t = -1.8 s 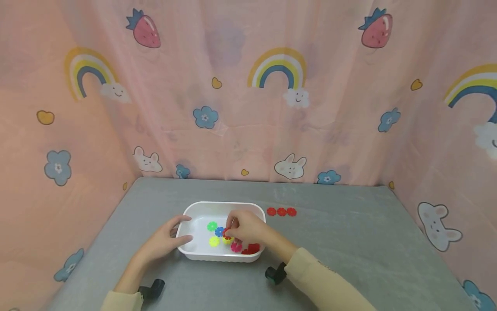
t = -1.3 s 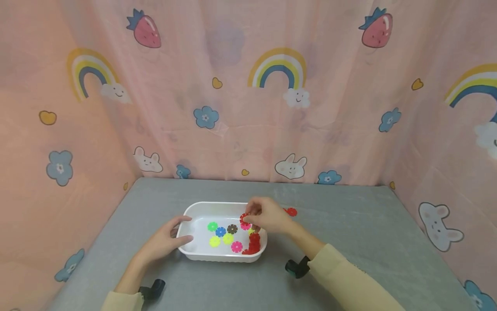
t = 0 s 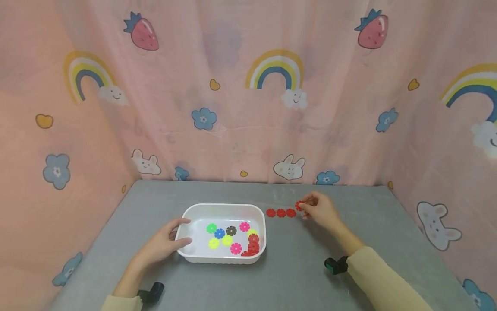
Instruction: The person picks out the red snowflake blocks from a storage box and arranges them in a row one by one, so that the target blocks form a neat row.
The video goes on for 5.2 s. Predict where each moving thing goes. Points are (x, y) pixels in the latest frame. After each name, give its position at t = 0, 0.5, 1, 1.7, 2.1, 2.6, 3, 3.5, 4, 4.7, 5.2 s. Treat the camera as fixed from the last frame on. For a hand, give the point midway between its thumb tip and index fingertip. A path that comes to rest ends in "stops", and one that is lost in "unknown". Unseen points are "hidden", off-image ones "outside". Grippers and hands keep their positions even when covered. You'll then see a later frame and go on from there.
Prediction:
red snowflake block: (253, 245) (253, 245) (253, 245) (253, 245) (253, 245) (253, 245) (253, 245) hidden hidden (243, 249) (237, 244)
right hand: (307, 203) (308, 209) (309, 204) (281, 206) (263, 217) (247, 230) (245, 230) (241, 238) (240, 241) (234, 240) (235, 234)

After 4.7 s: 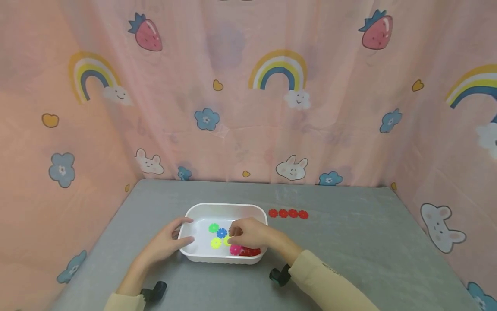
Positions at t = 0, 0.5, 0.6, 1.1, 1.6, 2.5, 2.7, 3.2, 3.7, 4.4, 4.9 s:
red snowflake block: (245, 249) (239, 244) (239, 244) (231, 245) (226, 246) (239, 234) (248, 228) (279, 217) (306, 208) (313, 214) (313, 215)
right hand: (237, 240) (237, 234) (237, 235) (236, 242) (232, 245) (246, 231) (255, 226) (285, 215) (312, 207) (320, 210) (321, 206)

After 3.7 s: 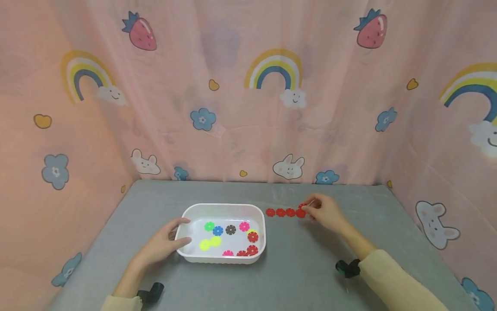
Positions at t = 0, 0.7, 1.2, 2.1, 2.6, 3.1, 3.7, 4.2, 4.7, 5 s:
red snowflake block: (241, 253) (241, 253) (241, 253) (241, 253) (241, 253) (241, 253) (240, 253) (231, 249) (227, 246) (225, 246)
right hand: (309, 206) (317, 208) (318, 204) (288, 202) (258, 215) (238, 233) (231, 243) (227, 238) (228, 236) (229, 243)

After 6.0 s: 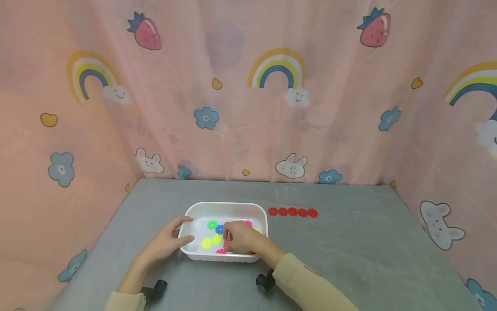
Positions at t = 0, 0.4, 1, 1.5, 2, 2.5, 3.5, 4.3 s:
red snowflake block: (227, 246) (228, 238) (247, 221) (278, 208) (310, 205) (322, 211) stops
right hand: (232, 244) (232, 236) (254, 219) (284, 207) (315, 202) (329, 207) (319, 197) (280, 204)

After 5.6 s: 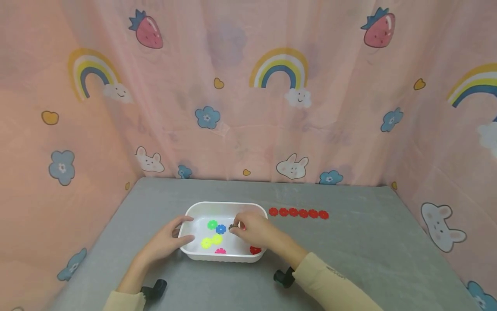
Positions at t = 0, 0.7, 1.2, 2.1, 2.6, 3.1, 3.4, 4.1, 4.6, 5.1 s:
red snowflake block: hidden hidden hidden (230, 241) (229, 233) (235, 226) (253, 215) (298, 197) (320, 198) (332, 208)
right hand: (240, 230) (234, 234) (230, 232) (233, 243) (233, 233) (244, 225) (260, 214) (305, 196) (327, 195) (338, 204)

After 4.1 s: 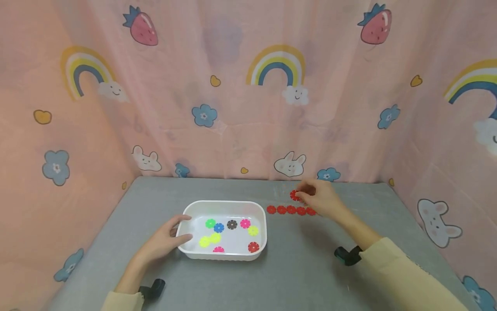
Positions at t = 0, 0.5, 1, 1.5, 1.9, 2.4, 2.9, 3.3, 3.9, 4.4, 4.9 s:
red snowflake block: (295, 195) (317, 196) (329, 206) (332, 212) stops
right hand: (302, 194) (324, 193) (335, 202) (339, 208) (341, 203) (324, 201) (293, 209) (265, 217) (242, 235) (236, 244) (232, 242)

